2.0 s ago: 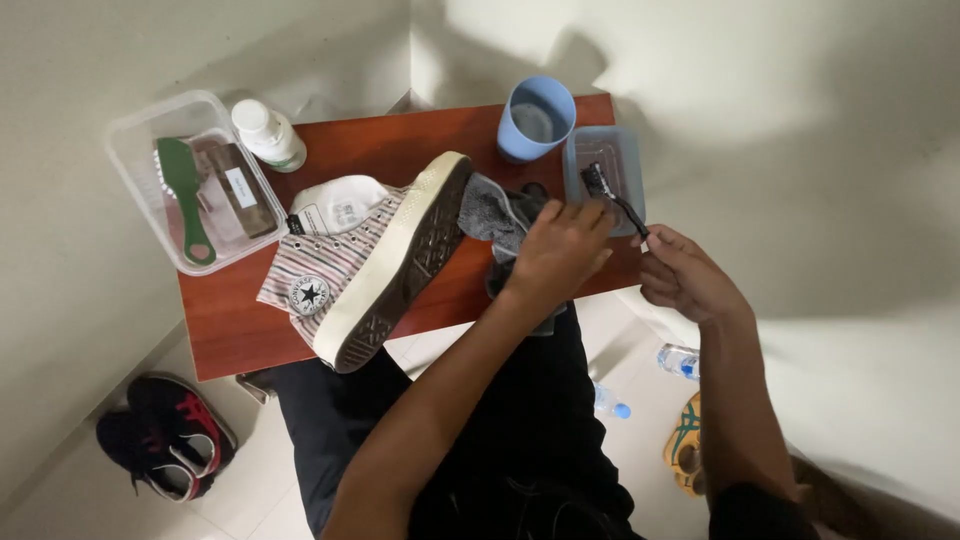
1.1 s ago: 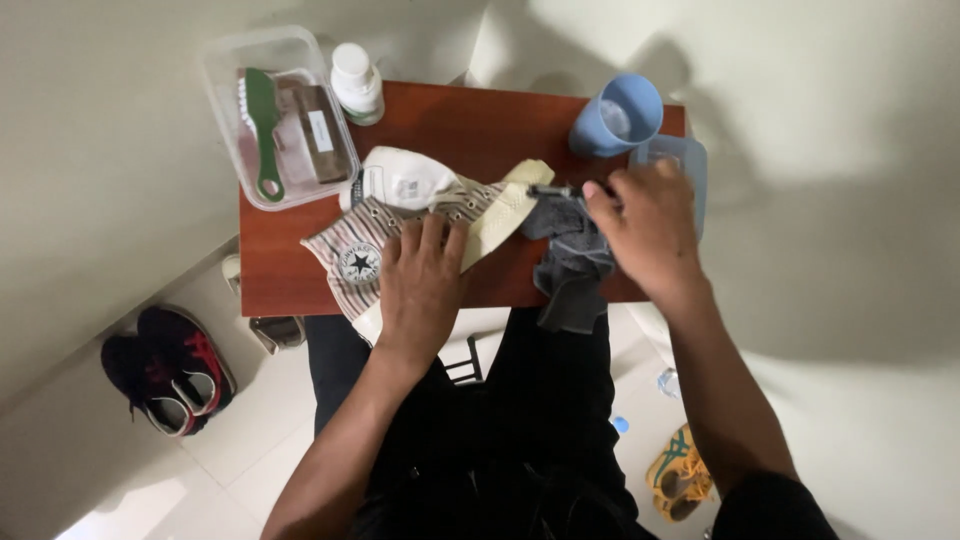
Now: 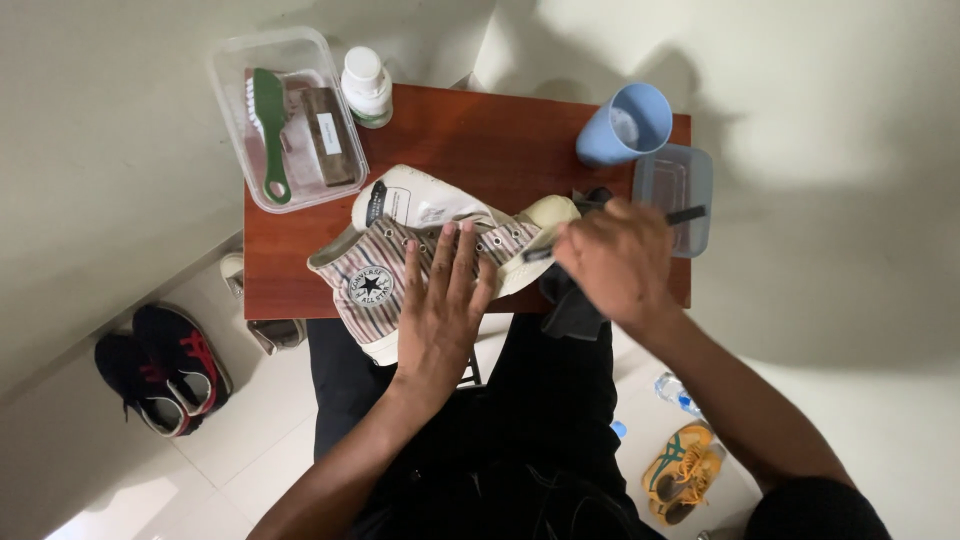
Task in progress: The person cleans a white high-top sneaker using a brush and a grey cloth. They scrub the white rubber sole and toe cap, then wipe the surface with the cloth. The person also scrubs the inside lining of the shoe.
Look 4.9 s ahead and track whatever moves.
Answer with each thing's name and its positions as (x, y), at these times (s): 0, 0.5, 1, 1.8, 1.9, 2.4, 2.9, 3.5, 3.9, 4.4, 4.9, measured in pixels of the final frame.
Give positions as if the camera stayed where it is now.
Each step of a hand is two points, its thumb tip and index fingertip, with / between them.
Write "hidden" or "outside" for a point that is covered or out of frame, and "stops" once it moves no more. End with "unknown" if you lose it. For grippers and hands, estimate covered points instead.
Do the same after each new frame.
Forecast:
black toothbrush: (615, 234) (632, 219) (633, 218) (600, 247) (611, 230) (599, 237) (625, 203) (625, 212) (598, 239) (644, 195) (624, 210)
left hand: (475, 291)/(486, 257) (469, 288)/(487, 261) (470, 281)/(483, 249) (450, 287)/(473, 240) (451, 285)/(472, 242) (454, 288)/(474, 240) (453, 289)/(475, 242) (464, 306)/(485, 256) (469, 298)/(485, 255) (464, 297)/(485, 255) (460, 303)/(485, 256)
right hand: (559, 230)/(590, 255) (584, 207)/(613, 248) (585, 203)/(604, 235) (557, 235)/(569, 257) (566, 220)/(578, 238) (555, 226)/(569, 254) (594, 185)/(603, 218) (573, 209)/(588, 230) (542, 233)/(567, 260) (602, 178)/(620, 217) (572, 211)/(590, 236)

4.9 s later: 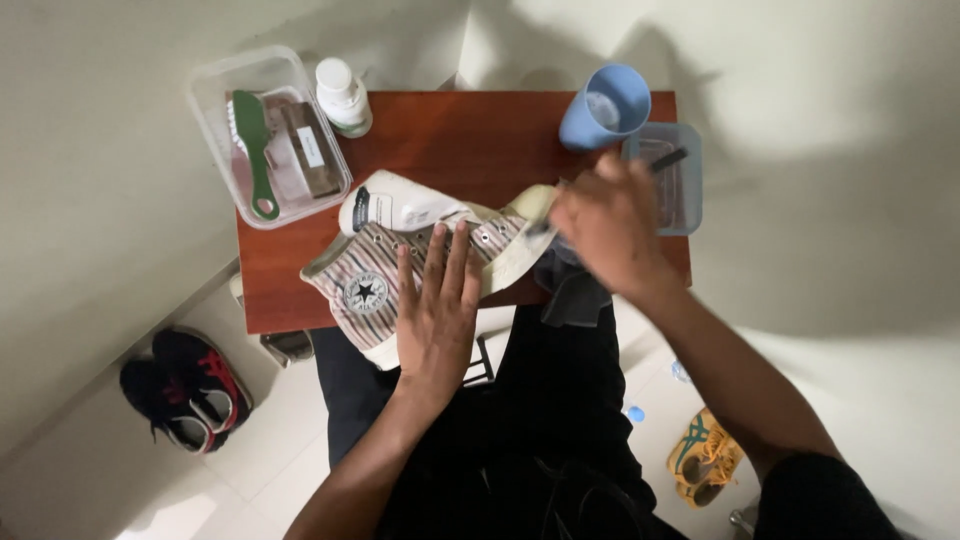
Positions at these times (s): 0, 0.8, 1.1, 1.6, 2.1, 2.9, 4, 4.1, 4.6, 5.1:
black toothbrush: (607, 192) (609, 199) (607, 201) (632, 186) (601, 211) (604, 193) (625, 191) (626, 184) (609, 190) (615, 183)
right hand: (556, 198)/(576, 221) (571, 189)/(588, 217) (571, 199)/(584, 220) (593, 175)/(602, 204) (543, 220)/(559, 233) (542, 209)/(559, 226) (585, 183)/(598, 208) (592, 169)/(599, 201) (562, 191)/(571, 206) (565, 177)/(591, 214)

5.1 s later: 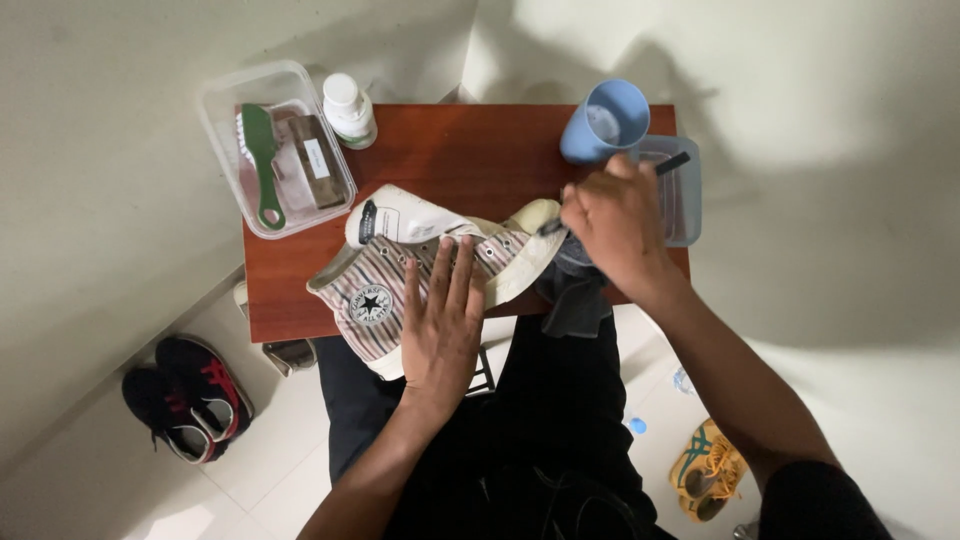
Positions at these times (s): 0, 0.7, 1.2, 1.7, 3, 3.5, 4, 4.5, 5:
black toothbrush: (614, 193) (572, 246) (623, 200) (584, 235) (613, 191) (620, 188) (592, 224) (616, 194) (588, 233)
left hand: (461, 305)/(475, 267) (470, 296)/(473, 262) (462, 297)/(467, 255) (452, 299)/(461, 258) (480, 308)/(472, 265) stops
right hand: (565, 188)/(591, 224) (518, 250)/(541, 271) (586, 186)/(598, 220) (530, 242)/(547, 258) (566, 187)/(588, 214) (588, 176)/(602, 212) (539, 224)/(562, 247) (578, 179)/(587, 209) (532, 237)/(551, 257)

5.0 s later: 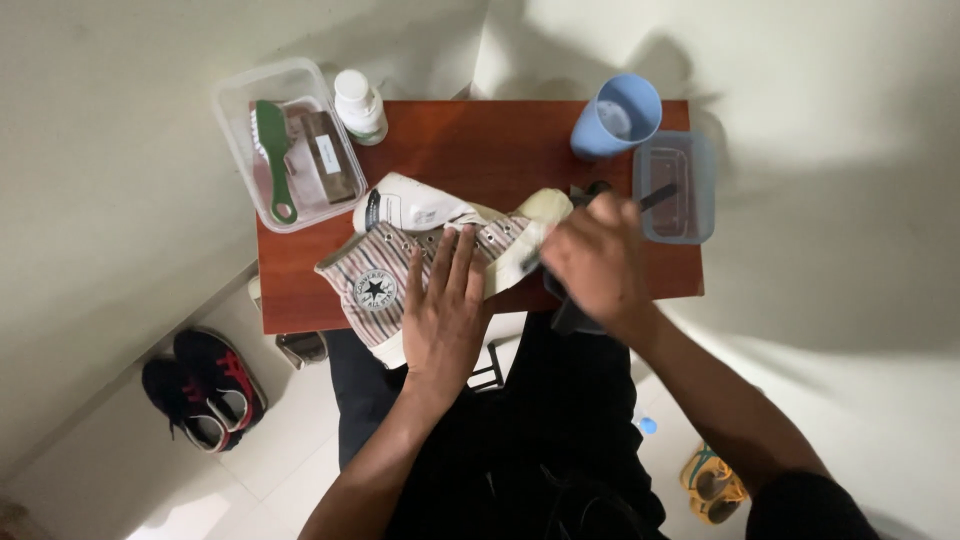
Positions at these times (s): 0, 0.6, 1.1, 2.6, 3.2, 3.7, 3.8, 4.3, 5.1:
black toothbrush: (598, 228) (613, 207) (609, 207) (638, 200) (628, 218) (608, 218) (604, 218) (622, 192) (604, 222)
right hand: (542, 233)/(561, 252) (547, 218)/(560, 233) (547, 220)/(564, 236) (601, 183)/(611, 214) (570, 226)/(579, 215) (554, 221)/(566, 239) (547, 230)/(563, 245) (567, 189)/(585, 216) (544, 228)/(570, 248)

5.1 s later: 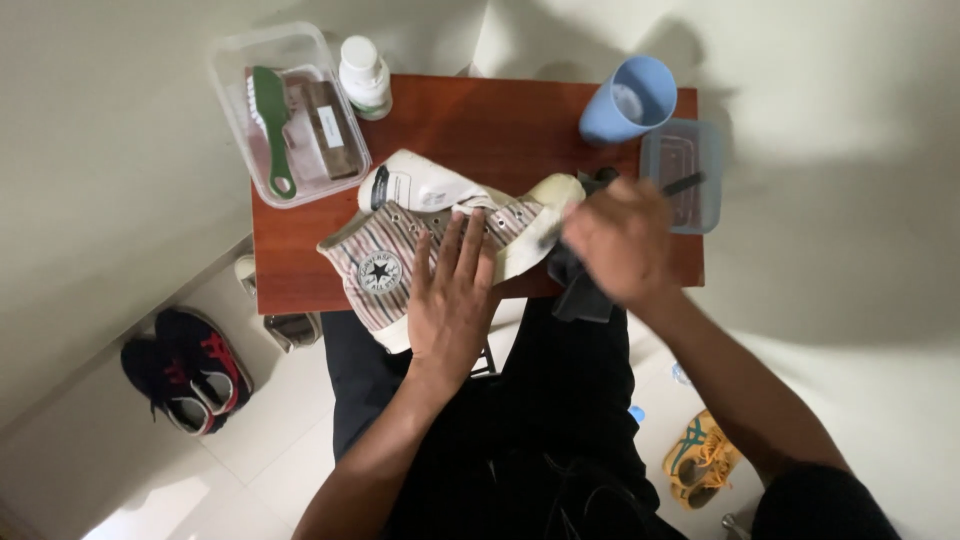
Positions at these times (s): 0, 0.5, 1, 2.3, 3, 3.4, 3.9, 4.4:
black toothbrush: (621, 208) (643, 190) (611, 217) (639, 182) (648, 185) (611, 218) (640, 183) (602, 214)
right hand: (560, 213)/(585, 234) (613, 168)/(625, 204) (567, 206)/(591, 233) (587, 169)/(611, 209) (618, 163)/(629, 204) (555, 221)/(570, 236) (584, 168)/(604, 203) (535, 213)/(561, 234)

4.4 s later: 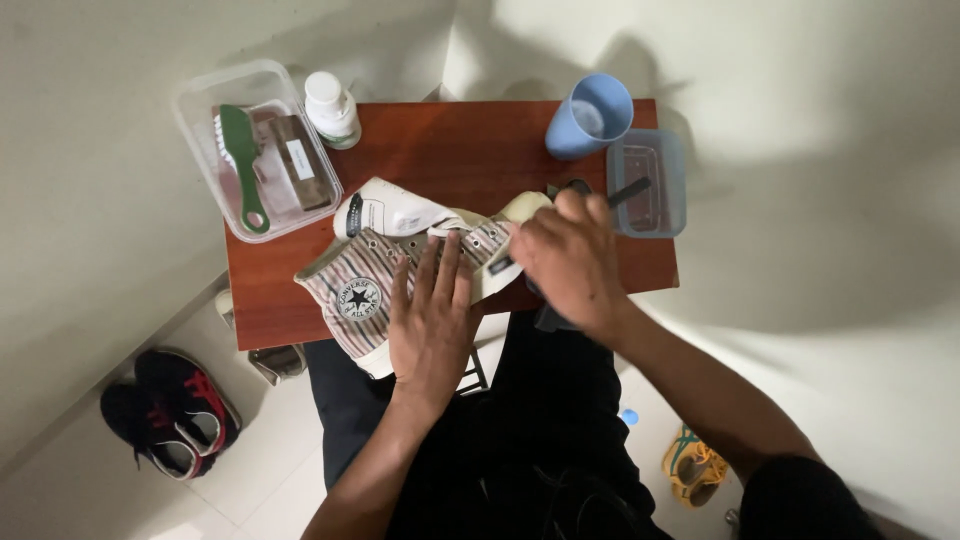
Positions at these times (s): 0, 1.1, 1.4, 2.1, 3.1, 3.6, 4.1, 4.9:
black toothbrush: (570, 225) (610, 199) (608, 206) (597, 205) (601, 200) (613, 199) (583, 230) (601, 204)
right hand: (506, 228)/(532, 247) (568, 182)/(581, 211) (558, 194)/(572, 221) (543, 195)/(559, 229) (545, 198)/(565, 229) (571, 186)/(587, 216) (532, 229)/(551, 251) (553, 188)/(568, 220)

